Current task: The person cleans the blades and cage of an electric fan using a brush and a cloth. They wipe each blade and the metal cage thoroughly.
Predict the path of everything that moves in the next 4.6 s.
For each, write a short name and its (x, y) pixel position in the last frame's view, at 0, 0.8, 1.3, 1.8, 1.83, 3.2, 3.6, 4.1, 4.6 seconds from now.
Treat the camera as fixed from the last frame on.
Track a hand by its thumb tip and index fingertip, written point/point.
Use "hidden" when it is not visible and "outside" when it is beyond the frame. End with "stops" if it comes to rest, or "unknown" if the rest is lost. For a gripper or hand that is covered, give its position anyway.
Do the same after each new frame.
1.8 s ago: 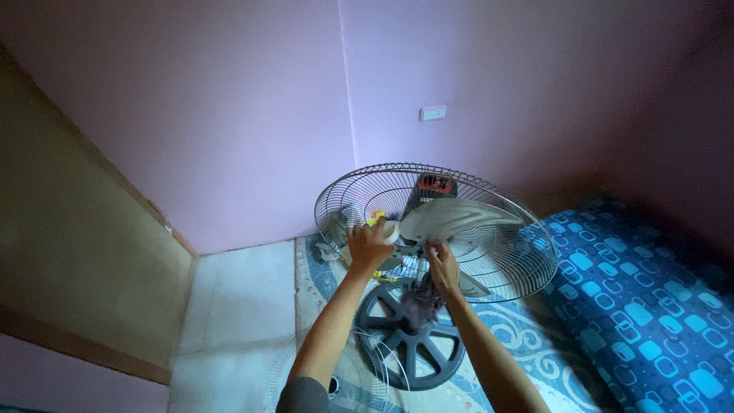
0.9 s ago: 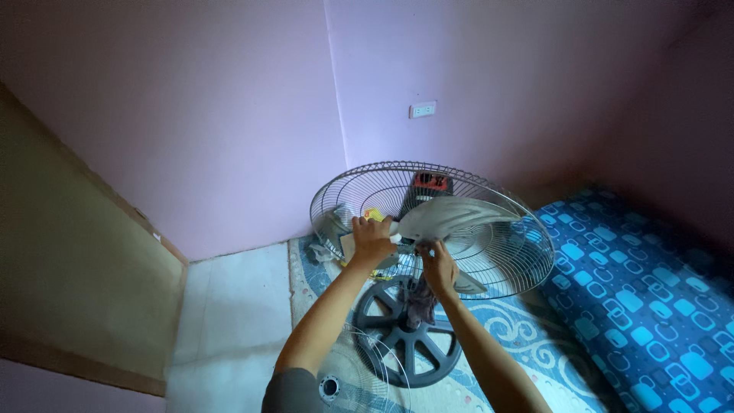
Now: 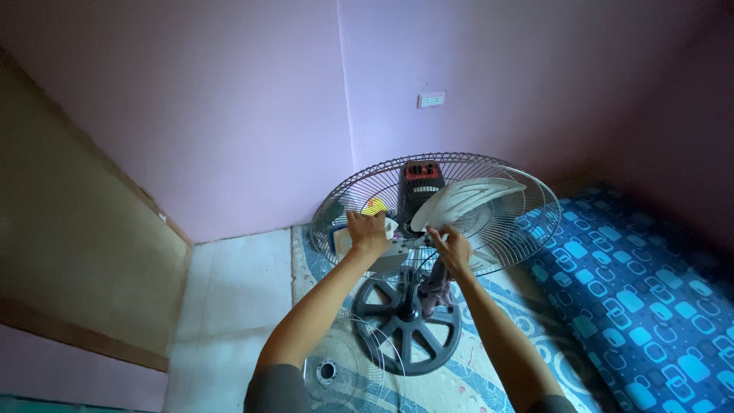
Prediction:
white scrub brush with blue bristles: (362, 235) (375, 237) (362, 240) (369, 234) (373, 234) (360, 214) (379, 227) (364, 207) (377, 222)
purple-grey cloth: (435, 289) (433, 288) (431, 292) (438, 292) (438, 291) (424, 301) stops
left hand: (384, 237)/(379, 221) (398, 238)/(394, 225) (388, 244)/(381, 226) (390, 245)/(383, 228) (392, 244)/(386, 227) (386, 220)/(382, 184) (395, 232)/(400, 211) (388, 200)/(380, 187) (396, 228)/(394, 201)
right hand: (428, 231)/(438, 239) (427, 231)/(436, 241) (422, 233)/(431, 239) (434, 233)/(434, 234) (433, 234)/(435, 237) (436, 233)/(429, 245) (448, 234)/(431, 234) (442, 234)/(426, 241) (437, 229)/(430, 243)

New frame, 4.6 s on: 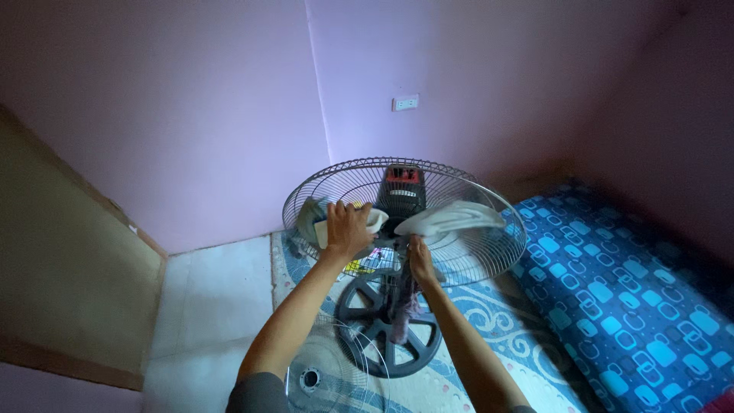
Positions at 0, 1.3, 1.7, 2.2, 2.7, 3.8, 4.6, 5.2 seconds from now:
white scrub brush with blue bristles: (351, 226) (361, 223) (375, 224) (364, 204) (373, 237) (343, 242) (341, 222) (357, 240)
purple-grey cloth: (403, 303) (400, 298) (393, 306) (400, 293) (402, 310) (418, 314) (394, 311) (417, 298)
left hand: (370, 232)/(368, 204) (378, 227)/(372, 205) (392, 222)/(388, 203) (381, 197)/(364, 189) (388, 236)/(386, 214) (370, 246)/(359, 218) (355, 208)/(330, 201) (381, 243)/(366, 213)

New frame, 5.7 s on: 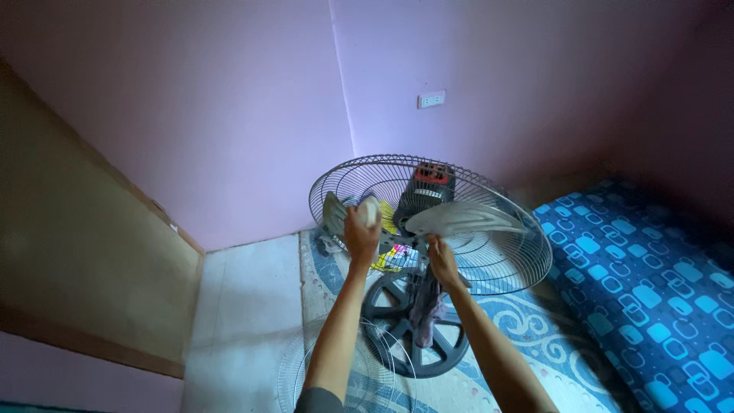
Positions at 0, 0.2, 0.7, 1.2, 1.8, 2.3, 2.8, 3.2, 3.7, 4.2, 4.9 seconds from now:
white scrub brush with blue bristles: (368, 218) (374, 224) (390, 233) (398, 244) (420, 306) (410, 287) (366, 261) (383, 247) (375, 253) (376, 254) (381, 249)
purple-grey cloth: (427, 307) (425, 302) (434, 308) (422, 304) (429, 306) (429, 273) (411, 247) (436, 200) (400, 219) (423, 237) (424, 206)
left hand: (381, 210)/(359, 207) (386, 222)/(367, 214) (404, 242)/(388, 212) (408, 241)/(390, 231) (422, 285)/(422, 276) (391, 264)/(408, 266) (336, 241)/(351, 232) (355, 225)/(373, 220) (347, 236)/(365, 227) (346, 235)/(360, 233) (350, 236)/(362, 225)
right hand: (432, 234)/(427, 241) (434, 235)/(429, 244) (443, 233)/(431, 239) (453, 242)/(436, 245) (457, 248)/(434, 251) (436, 282)/(418, 286) (426, 244)/(420, 235) (423, 197)/(423, 190) (404, 234)/(400, 214) (405, 256)/(396, 244) (411, 219)/(437, 194)

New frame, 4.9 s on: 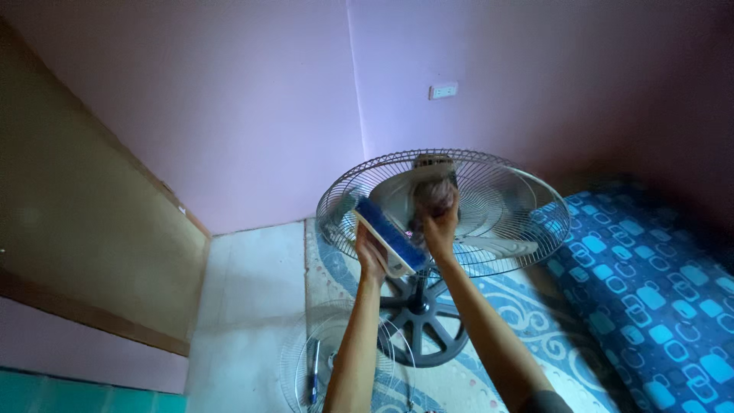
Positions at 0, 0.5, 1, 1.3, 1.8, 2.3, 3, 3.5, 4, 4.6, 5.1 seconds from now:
white scrub brush with blue bristles: (389, 236) (385, 233) (422, 287) (415, 278) (427, 283) (516, 262) (531, 239) (515, 242) (494, 235) (485, 224) (492, 241)
purple-grey cloth: (434, 196) (438, 233) (429, 236) (426, 245) (436, 250) (412, 257) (464, 213) (441, 217) (446, 200) (472, 187) (478, 188)
left hand: (358, 223)/(371, 212) (359, 217)/(375, 209) (403, 260)/(413, 250) (392, 260)/(396, 256) (411, 272)/(421, 262) (404, 255)/(398, 240) (464, 190)/(462, 183) (471, 192)/(471, 200) (482, 188)/(467, 203) (474, 202)/(487, 187) (480, 210)/(492, 186)
right hand: (420, 208)/(447, 184) (437, 240)/(444, 222) (437, 245)/(434, 236) (433, 264)/(436, 247) (428, 314)/(436, 267) (504, 271)/(511, 250) (522, 246)/(532, 228) (499, 250)/(505, 224) (480, 243)/(491, 220) (473, 240)/(484, 215) (494, 254)/(486, 239)

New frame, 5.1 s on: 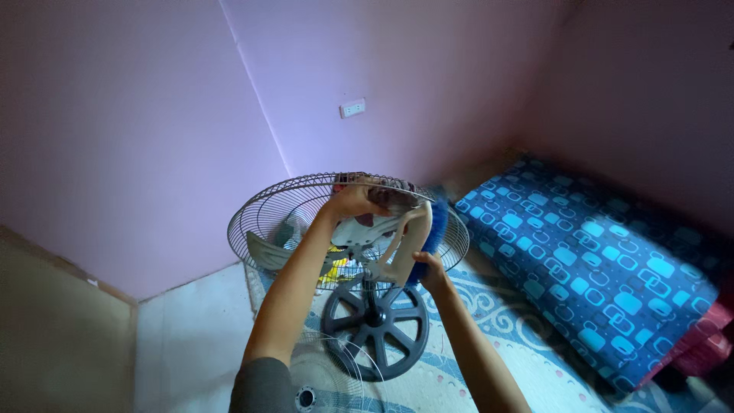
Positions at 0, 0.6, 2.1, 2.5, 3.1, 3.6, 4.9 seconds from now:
white scrub brush with blue bristles: (413, 243) (426, 256) (432, 250) (386, 256) (377, 234) (381, 225) (386, 223)
purple-grey cloth: (384, 198) (370, 215) (366, 215) (315, 216) (283, 224) (328, 224) (324, 200)
left hand: (389, 218)/(396, 194) (391, 213)/(376, 224) (374, 206)/(379, 212) (315, 197)/(332, 196) (288, 231)/(277, 212) (332, 230)/(316, 214) (337, 206)/(341, 210)
right hand: (417, 256)/(408, 243) (428, 262)/(417, 251) (415, 257)/(429, 240) (375, 275)/(393, 222) (366, 249)/(371, 223) (364, 238)/(371, 216) (371, 236)/(381, 210)

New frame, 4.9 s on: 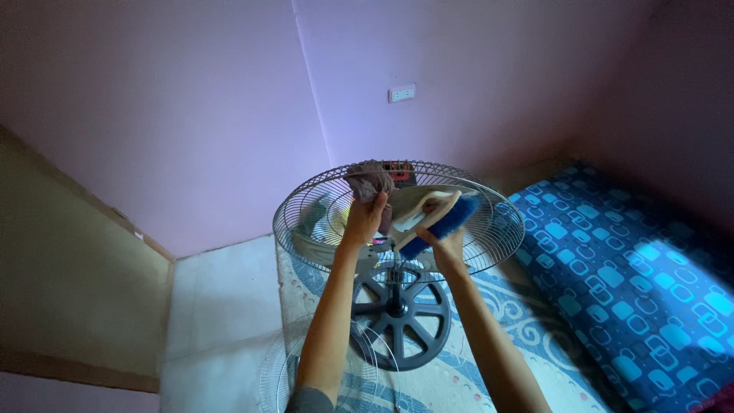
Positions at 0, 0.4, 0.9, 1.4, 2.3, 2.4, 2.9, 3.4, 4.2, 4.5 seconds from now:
white scrub brush with blue bristles: (435, 221) (438, 223) (435, 225) (432, 226) (447, 229) (449, 227) (447, 227) (449, 231) (441, 229) (447, 232)
purple-grey cloth: (370, 189) (346, 224) (346, 263) (350, 283) (413, 214) (416, 215) (375, 250) (389, 249) (390, 219) (395, 234)
left hand: (385, 197)/(387, 201) (344, 236)/(335, 219) (336, 242)/(328, 242) (345, 250)/(337, 251) (411, 208)/(407, 189) (415, 204)/(408, 192) (370, 218)/(368, 209) (394, 227)/(389, 215) (408, 203)/(407, 183) (407, 209)/(402, 200)
right hand: (418, 234)/(430, 207) (421, 233)/(433, 210) (416, 236)/(430, 212) (414, 237)/(426, 213) (433, 238)/(446, 216) (435, 236)/(448, 215) (434, 235)/(445, 214) (436, 237)/(445, 219) (426, 240)/(439, 216) (434, 243)/(446, 220)

